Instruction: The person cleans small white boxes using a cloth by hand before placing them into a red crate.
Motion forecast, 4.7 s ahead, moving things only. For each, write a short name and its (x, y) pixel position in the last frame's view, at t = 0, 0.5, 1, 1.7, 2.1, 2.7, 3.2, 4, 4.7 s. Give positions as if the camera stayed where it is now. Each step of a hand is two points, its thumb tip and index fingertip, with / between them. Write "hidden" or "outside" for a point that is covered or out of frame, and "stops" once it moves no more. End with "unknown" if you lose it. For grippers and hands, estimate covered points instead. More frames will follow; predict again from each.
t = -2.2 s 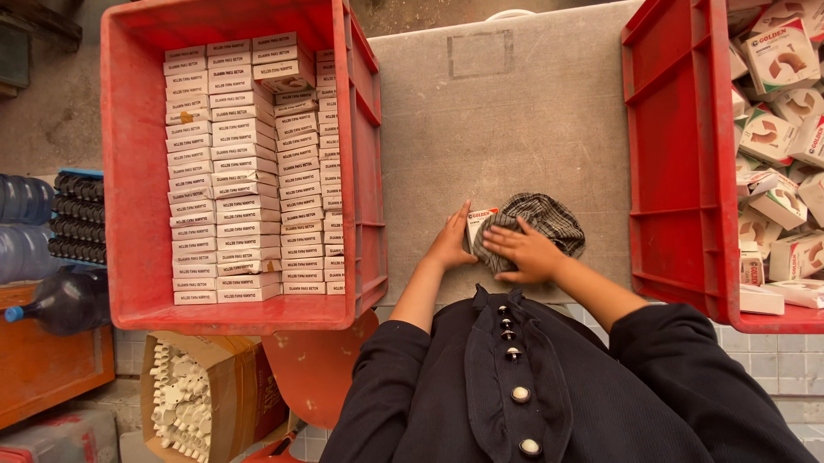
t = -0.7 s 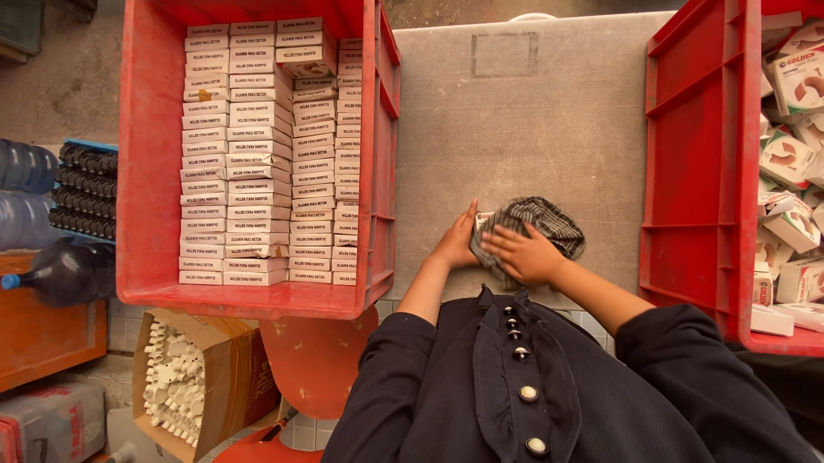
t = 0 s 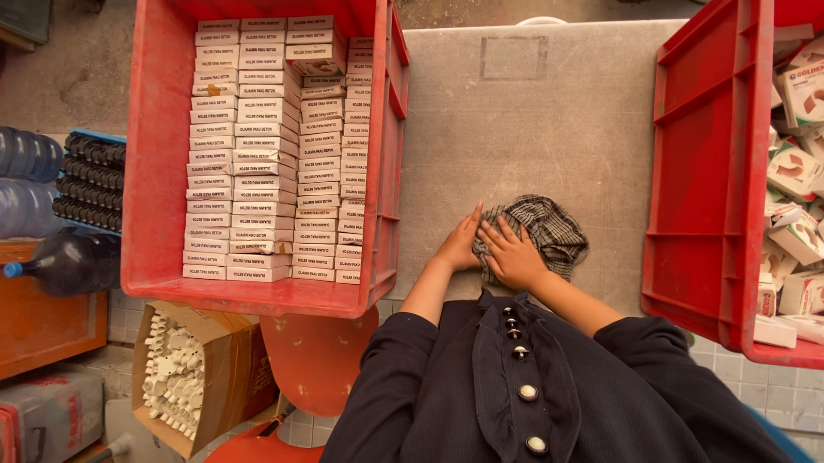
left hand: (482, 264)/(479, 202) (485, 267)/(481, 205) (501, 266)/(499, 195) (505, 267)/(503, 194) stops
right hand: (483, 256)/(474, 231) (492, 263)/(478, 237) (537, 221)/(534, 204) (539, 250)/(521, 236) (522, 242)/(501, 229) (528, 237)/(507, 217) (526, 238)/(505, 229) (528, 244)/(505, 226) (535, 264)/(506, 255)

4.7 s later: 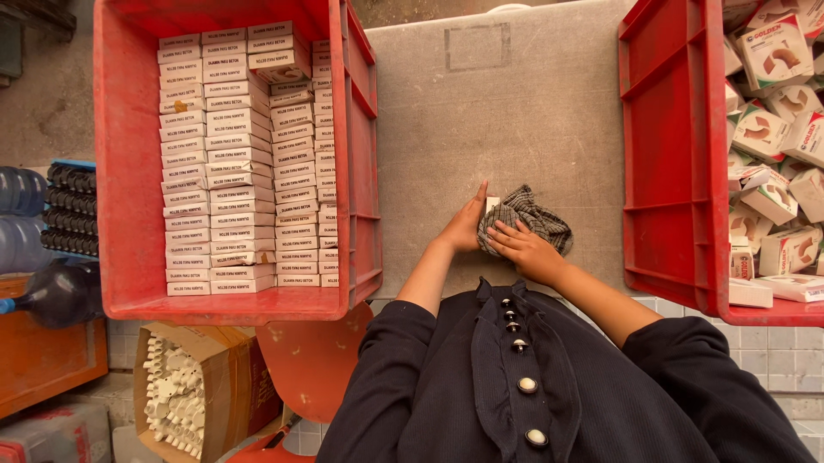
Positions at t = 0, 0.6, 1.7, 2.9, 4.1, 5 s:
checkered cloth: (525, 220) (540, 233) (532, 219) (523, 218) (513, 212) (517, 219)
small white printed box: (492, 212) (483, 224) (476, 231) (478, 214) hidden (476, 208)
left hand: (491, 250)/(483, 181) (480, 255)/(481, 183) (472, 255)/(466, 189) (474, 251)/(462, 187) (479, 249)/(467, 181) (479, 247)/(467, 181)
right hand: (516, 247)/(486, 241) (536, 202)/(520, 188) (496, 232)/(471, 215) (505, 252)/(472, 245) (509, 226)/(472, 213) (504, 248)/(476, 239)

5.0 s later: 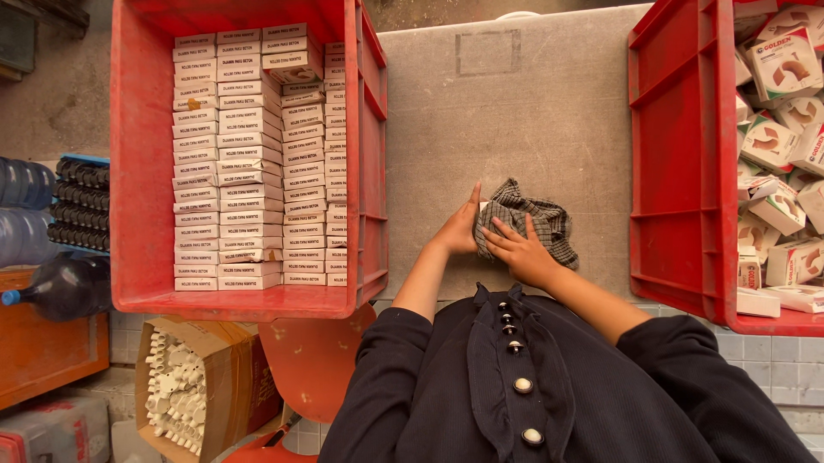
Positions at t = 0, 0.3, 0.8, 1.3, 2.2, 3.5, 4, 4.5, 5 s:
small white printed box: (484, 211) (485, 213) (486, 218) (487, 222) (478, 235) (423, 166) (266, 95) (285, 72) (284, 80)
left hand: (486, 250)/(475, 184) (490, 250)/(474, 181) (490, 251)/(473, 181) (490, 254)/(482, 183) (476, 256)/(473, 194) (436, 219)/(379, 172) (264, 105)/(235, 98) (273, 84)/(271, 98) (278, 74)/(288, 100)
right hand: (511, 251)/(484, 242) (508, 225)/(480, 207) (508, 225)/(480, 207) (550, 217)/(536, 201) (499, 234)/(480, 212) (449, 175)/(435, 152) (263, 78)/(294, 81) (300, 75)/(325, 69) (289, 58)/(325, 68)

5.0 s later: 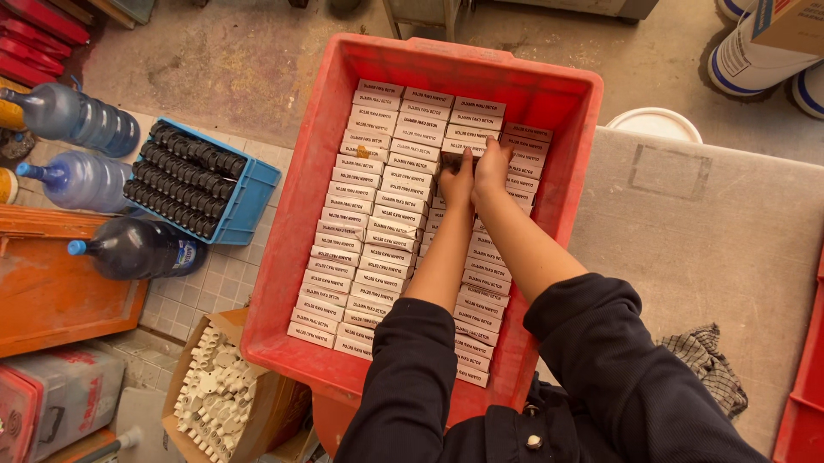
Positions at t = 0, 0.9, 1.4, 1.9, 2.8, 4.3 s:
checkered cloth: (706, 368) (706, 368) (706, 368) (706, 368) (706, 368) (727, 385)
small white printed box: (465, 148) (469, 150) (486, 149) stops
small white printed box: hidden hidden hidden hidden outside (639, 359)
left hand: (473, 149)/(460, 167) (447, 158)/(460, 170) (769, 214)/(761, 197) outside outside (624, 392)/(633, 325)
right hand: (488, 135)/(508, 147) (507, 124)/(511, 95) outside outside outside (705, 384)/(700, 348)

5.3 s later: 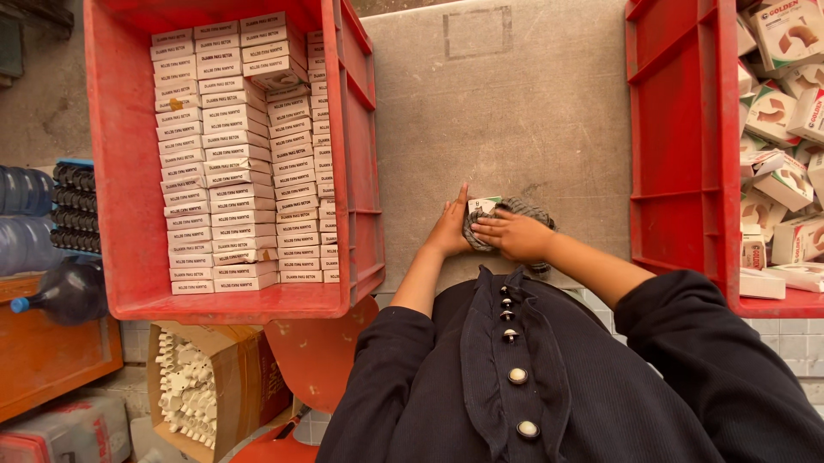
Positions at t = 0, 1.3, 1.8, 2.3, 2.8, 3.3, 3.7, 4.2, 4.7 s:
checkered cloth: (515, 223) (481, 210) (491, 211) (514, 211) (512, 221) (511, 207) (485, 208) (488, 208) (561, 246)
small white printed box: (483, 212) (494, 232) (491, 226) (488, 220) (485, 217) (491, 216) (485, 228) (487, 229) (499, 214)
left hand: (477, 246)/(465, 184) (493, 252)/(462, 179) (482, 249)/(463, 185) (482, 251)/(463, 186) (482, 249)/(463, 184) (496, 243)/(479, 175) (484, 248)/(465, 177) (484, 247)/(466, 176) (499, 252)/(496, 174)
right hand: (504, 243)/(476, 234) (493, 177)/(502, 168) (495, 224)/(478, 199) (519, 221)/(512, 210) (516, 247)/(497, 240) (521, 216)/(505, 196) (498, 215)/(471, 204) (507, 212)/(480, 205) (551, 233)/(534, 227)

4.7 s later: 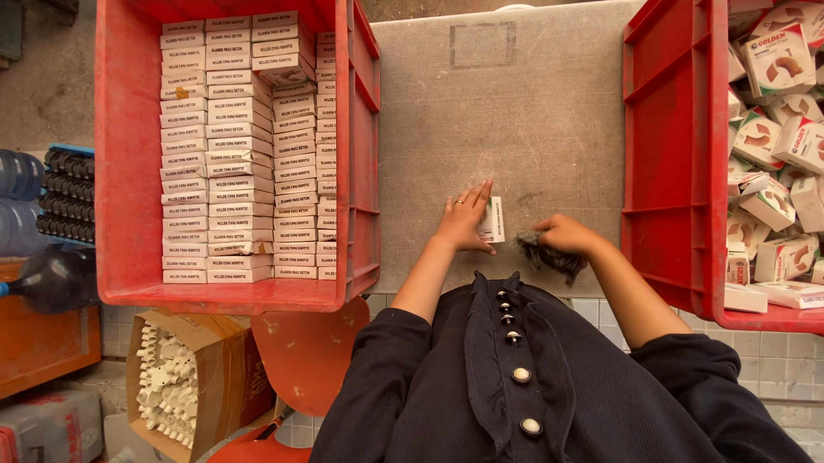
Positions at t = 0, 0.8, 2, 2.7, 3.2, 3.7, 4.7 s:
checkered cloth: (551, 255) (508, 208) (521, 222) (516, 221) (543, 211) (507, 205) (532, 213)
small white printed box: (493, 220) (491, 227) (488, 218) (492, 210) (489, 215) (481, 216) (466, 218)
left hand: (491, 258)/(492, 181) (483, 247)/(481, 186) (482, 249)/(476, 183) (478, 239)/(477, 182) (493, 243)/(492, 176) (499, 247)/(482, 177) (474, 203)/(436, 199)
right hand: (542, 241)/(526, 235) (515, 228)/(490, 206) (512, 242)/(504, 209) (494, 243)/(474, 229) (558, 222)/(544, 202) (509, 214)/(483, 199) (495, 215)/(495, 198)

